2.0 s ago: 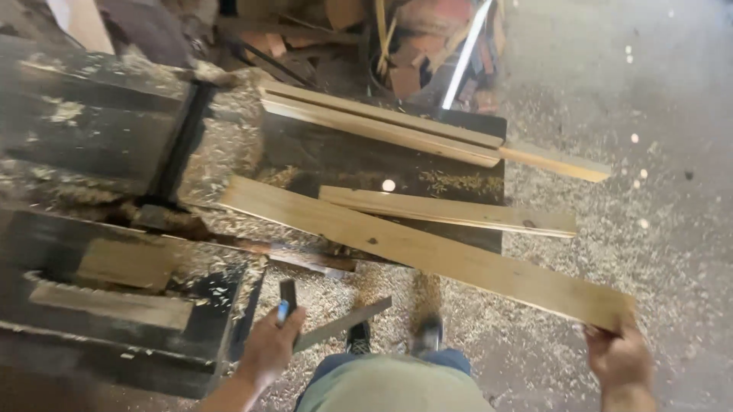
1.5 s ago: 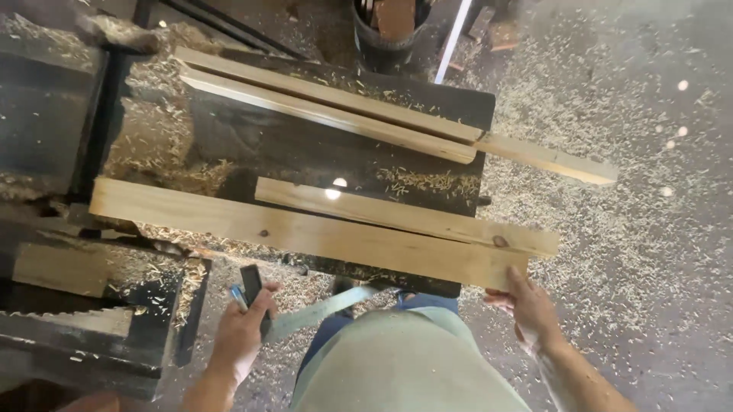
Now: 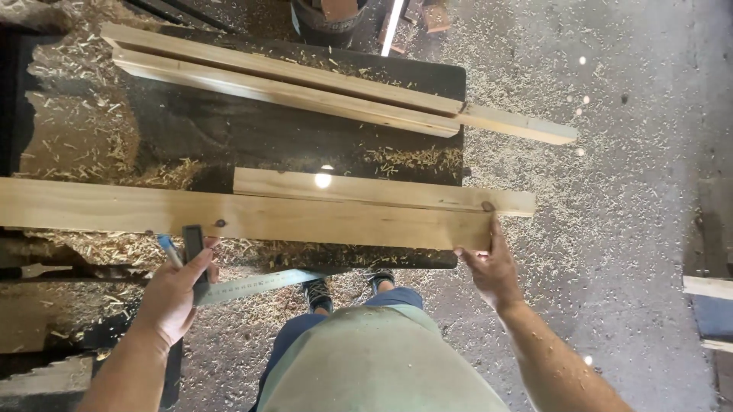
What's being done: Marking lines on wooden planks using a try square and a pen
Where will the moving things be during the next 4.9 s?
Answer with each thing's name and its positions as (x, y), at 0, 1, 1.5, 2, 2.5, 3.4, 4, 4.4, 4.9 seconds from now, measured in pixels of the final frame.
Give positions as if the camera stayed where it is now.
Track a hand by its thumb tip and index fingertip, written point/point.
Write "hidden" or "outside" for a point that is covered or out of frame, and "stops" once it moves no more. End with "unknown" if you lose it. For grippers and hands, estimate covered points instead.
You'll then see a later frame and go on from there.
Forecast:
short narrow pine plank with a knot: (386, 192) (360, 177) (254, 134) (131, 102) (117, 124) stops
try square with black handle and steel blade: (231, 290) (248, 324) (207, 381) (188, 390) (300, 318) (338, 285) (324, 294) (343, 289) (429, 279)
blue and white pen: (171, 252) (174, 295) (130, 358) (98, 392) (237, 277) (286, 252) (270, 259) (267, 255) (368, 217)
left hand: (207, 255)/(212, 278) (212, 292)/(221, 273) (154, 353)/(177, 325) (120, 379)/(149, 344) (265, 275)/(283, 276) (312, 255)/(316, 284) (297, 260)/(311, 263) (296, 251)/(316, 260) (398, 226)/(412, 230)
right hand: (459, 245)/(493, 207) (480, 205)/(488, 173) (336, 184)/(354, 154) (221, 184)/(224, 135) (371, 309)/(361, 279) (493, 223)/(497, 202) (482, 217)/(479, 204) (497, 212)/(497, 199) (466, 272)/(462, 252)

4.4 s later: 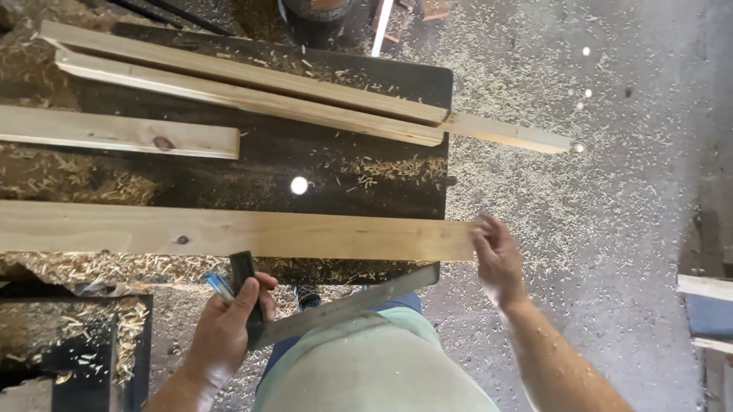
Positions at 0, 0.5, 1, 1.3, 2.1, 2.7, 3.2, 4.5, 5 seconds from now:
try square with black handle and steel blade: (304, 322) (391, 319) (431, 271) (432, 258) (439, 265) (433, 259) (429, 258) (418, 249) (416, 243)
blue and white pen: (220, 287) (327, 250) (330, 270) (365, 277) (443, 230) (448, 225) (448, 226) (444, 220) (444, 215)
left hand: (252, 282)/(276, 289) (358, 261)/(377, 261) (353, 278)/(351, 299) (371, 272)/(379, 260) (430, 231)/(443, 215) (433, 224)/(443, 213) (435, 220)/(447, 211) (432, 213)/(442, 205) (434, 210)/(436, 204)
right hand: (476, 233)/(478, 218) (432, 309)/(428, 288) (439, 298)/(423, 312) (440, 275)/(421, 285) (434, 280)/(422, 282) (423, 274)/(411, 273) (418, 270)/(405, 269) (402, 258)/(388, 261) (398, 254)/(382, 258)

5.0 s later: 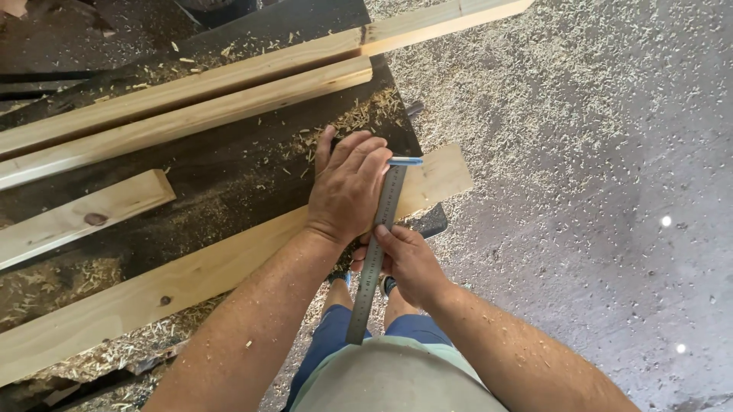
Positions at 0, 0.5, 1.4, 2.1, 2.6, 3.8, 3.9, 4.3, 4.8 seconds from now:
try square with black handle and steel blade: (387, 206) (381, 212) (368, 252) (353, 262) (362, 257) (364, 254) (367, 253) (375, 249) (376, 248)
blue and white pen: (402, 161) (402, 163) (423, 206) (414, 207) (503, 160) (407, 139) (412, 136) (418, 134) hidden
left hand: (387, 161)/(387, 152) (387, 164)/(388, 153) (405, 202)/(413, 194) (400, 203)/(399, 204) (415, 208)/(409, 196) (411, 202)/(397, 193) (411, 201)/(391, 195) (416, 201)/(396, 193) (408, 195)/(390, 195)
right hand: (375, 226)/(361, 237) (370, 233)/(365, 259) (384, 238)/(380, 243) (414, 217)/(418, 204) (543, 135)/(540, 138) (402, 152)/(393, 152) (406, 151)/(395, 151) (413, 148)/(403, 150) (424, 173)/(409, 149)

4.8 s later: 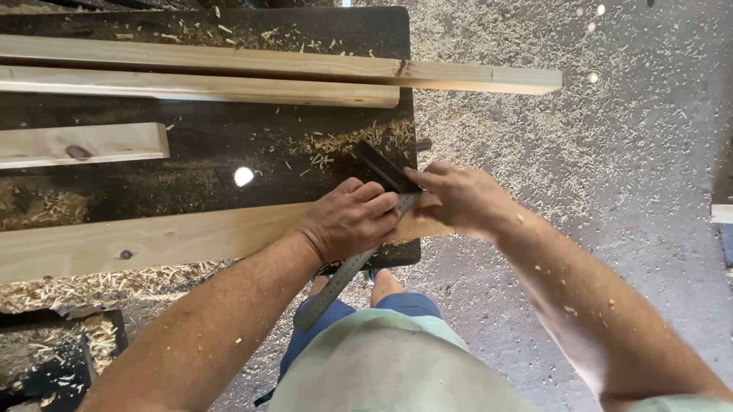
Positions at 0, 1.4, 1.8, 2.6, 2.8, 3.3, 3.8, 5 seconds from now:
left hand: (400, 225)/(384, 220) (406, 226)/(401, 219) (405, 225)/(400, 218) (411, 249)/(414, 212) (412, 249)/(414, 212) (412, 250)/(414, 211) (411, 247)/(412, 210) (400, 214)/(400, 213)
right hand: (419, 208)/(412, 181) (415, 185)/(408, 170) (399, 176)/(393, 169) stops

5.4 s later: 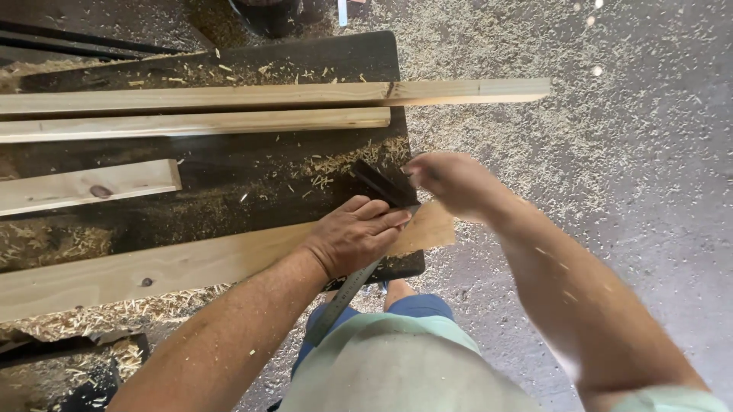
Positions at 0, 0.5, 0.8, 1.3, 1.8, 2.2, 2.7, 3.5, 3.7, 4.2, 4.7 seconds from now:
try square with black handle and steel blade: (366, 270) (365, 272) (367, 276) (361, 278) (356, 279) (353, 281) stops
blue and white pen: hidden hidden hidden (518, 244) (439, 238) (436, 235) (428, 242) (430, 233) (431, 230) (424, 245) (430, 232)
right hand: (420, 181)/(410, 175) (525, 356)/(527, 363) (522, 356)/(519, 368) (527, 246)/(513, 238) (439, 250)/(438, 234) (435, 246)/(434, 232) (429, 253)/(428, 242) (431, 244)/(429, 232) (430, 243)/(430, 231) (422, 256)/(419, 244) (430, 246)/(429, 232)

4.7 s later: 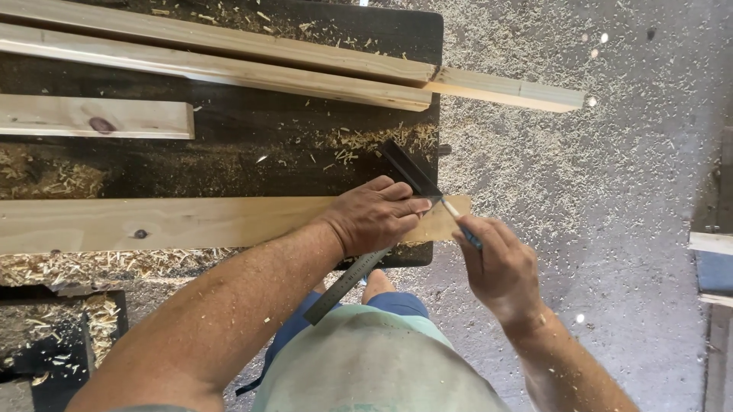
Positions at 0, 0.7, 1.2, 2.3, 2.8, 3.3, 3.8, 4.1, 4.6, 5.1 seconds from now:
wide long pine plank: (198, 223) (198, 223) (198, 223) (198, 223) (198, 223) (198, 223) (198, 223) (198, 223) (198, 227) (147, 229)
try square with black handle and steel blade: (370, 260) (382, 258) (387, 252) (427, 228) (447, 227) (460, 237) (464, 231) (470, 229) (458, 225) (441, 220)
blue and white pen: (460, 222) (420, 284) (394, 264) (448, 266) (485, 270) (499, 292) (506, 288) (508, 280) (504, 281) (501, 288)
left hand: (411, 219)/(415, 221) (421, 222)/(419, 222) (425, 223)/(424, 220) (408, 199)/(427, 168) (400, 194)/(408, 186) (455, 182)/(455, 194) (491, 177)/(500, 163) (476, 186)/(490, 182) (429, 247)/(444, 192) (360, 249)/(364, 203)
right hand: (458, 235)/(459, 222) (412, 287)/(408, 287) (370, 263)/(369, 276) (431, 268)/(422, 277) (464, 273)/(450, 278) (491, 301)/(478, 283) (488, 291)/(475, 294) (494, 285)/(482, 285) (487, 285)/(477, 287) (480, 296)/(468, 295)

